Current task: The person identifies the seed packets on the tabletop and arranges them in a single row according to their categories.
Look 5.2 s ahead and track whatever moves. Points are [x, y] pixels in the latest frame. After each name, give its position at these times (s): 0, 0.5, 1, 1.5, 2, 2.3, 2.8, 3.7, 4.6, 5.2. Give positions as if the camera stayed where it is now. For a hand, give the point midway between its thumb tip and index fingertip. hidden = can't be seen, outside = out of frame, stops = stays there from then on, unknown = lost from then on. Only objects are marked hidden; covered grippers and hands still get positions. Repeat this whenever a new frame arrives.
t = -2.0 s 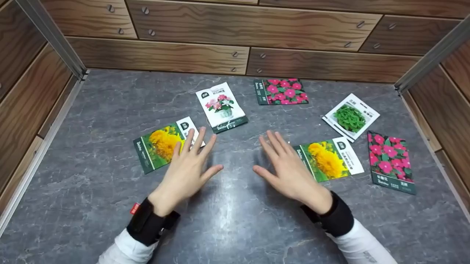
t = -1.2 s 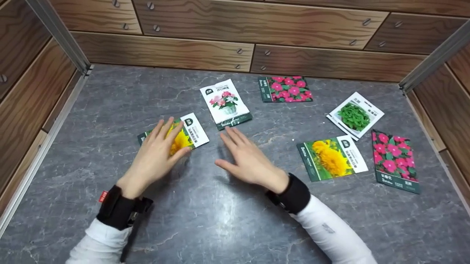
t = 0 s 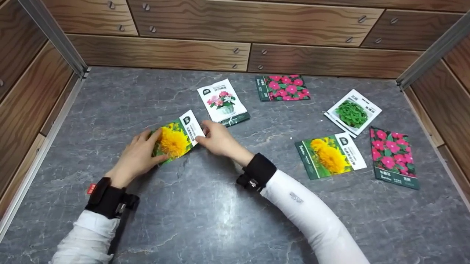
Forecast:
yellow sunflower seed packet: [173, 139] [192, 130] [218, 143] [212, 133] [214, 129] [208, 127] [178, 121] [160, 138] [170, 148] [166, 146]
left hand: [175, 146] [184, 133] [206, 135] [198, 131] [200, 132] [194, 129] [163, 121] [153, 135] [176, 157] [172, 156]
right hand: [206, 138] [226, 128] [249, 121] [243, 128] [242, 132] [239, 124] [210, 123] [185, 143] [190, 165] [186, 163]

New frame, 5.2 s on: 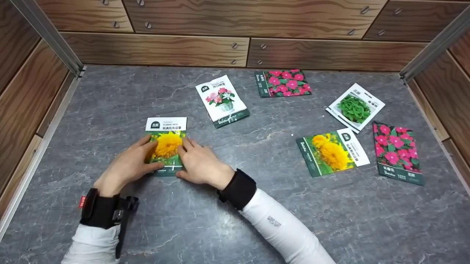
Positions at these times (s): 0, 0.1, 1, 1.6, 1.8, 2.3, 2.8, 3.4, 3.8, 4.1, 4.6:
white lotus seed packet: [222, 100] [222, 100] [222, 100] [222, 100] [222, 100] [222, 100] [221, 101] [223, 100] [226, 100] [229, 103] [228, 119]
left hand: [171, 155] [171, 155] [167, 141] [184, 139] [190, 140] [210, 132] [223, 118] [229, 122] [225, 119] [216, 116] [215, 123]
right hand: [185, 162] [185, 162] [187, 158] [213, 152] [220, 147] [234, 133] [244, 108] [247, 105] [249, 111] [253, 115] [253, 131]

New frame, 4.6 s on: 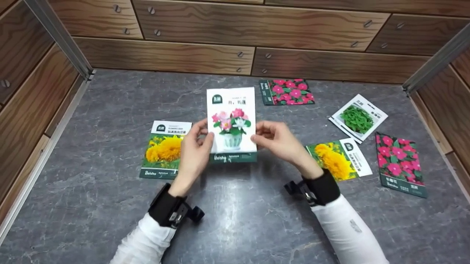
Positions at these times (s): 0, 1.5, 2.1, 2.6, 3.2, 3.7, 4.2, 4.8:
white lotus seed packet: [232, 125] [225, 144] [216, 151] [215, 153] [213, 153] stops
left hand: [219, 129] [217, 151] [211, 157] [223, 163] [221, 165] [219, 165] [218, 165] [223, 155]
right hand: [257, 137] [247, 144] [235, 154] [233, 160] [230, 165] [229, 165] [229, 164] [243, 156]

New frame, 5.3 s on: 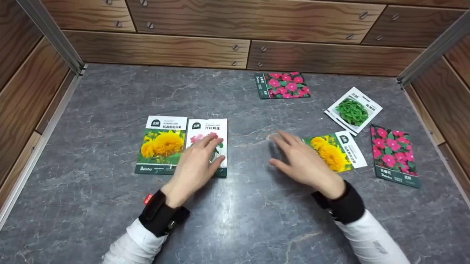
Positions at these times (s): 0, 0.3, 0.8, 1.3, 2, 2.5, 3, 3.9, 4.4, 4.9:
yellow sunflower seed packet: [330, 154] [330, 154] [330, 154] [330, 154] [312, 156] [291, 156] [272, 133] [268, 133] [257, 137] [253, 141]
left hand: [230, 151] [252, 157] [294, 160] [312, 157] [297, 153] [279, 146] [257, 132] [254, 134] [248, 138] [246, 144]
right hand: [277, 151] [309, 153] [346, 149] [348, 153] [339, 138] [311, 130] [303, 126] [295, 133] [282, 138] [275, 143]

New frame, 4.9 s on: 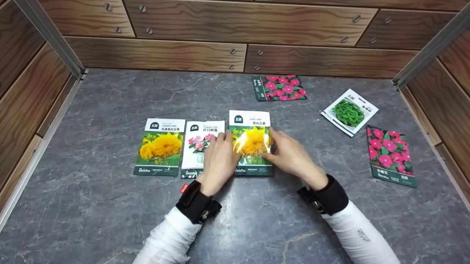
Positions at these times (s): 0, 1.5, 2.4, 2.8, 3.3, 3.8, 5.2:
pink periwinkle seed packet: [279, 88] [279, 88] [279, 88] [279, 88] [279, 88] [279, 88] [259, 100]
left hand: [244, 146] [251, 162] [251, 160] [253, 151] [256, 136] [260, 123] [251, 120]

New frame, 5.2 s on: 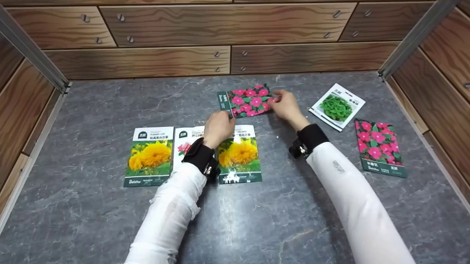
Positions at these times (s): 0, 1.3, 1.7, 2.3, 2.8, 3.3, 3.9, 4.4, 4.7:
pink periwinkle seed packet: [246, 102] [255, 114] [253, 104] [268, 111] [257, 115] [261, 115] [278, 129] [282, 134] [282, 143]
left hand: [240, 122] [237, 122] [234, 120] [243, 122] [241, 122] [248, 127] [265, 142] [278, 162] [279, 174]
right hand: [276, 103] [294, 111] [287, 114] [286, 119] [287, 118] [291, 119] [304, 127] [307, 131] [305, 137]

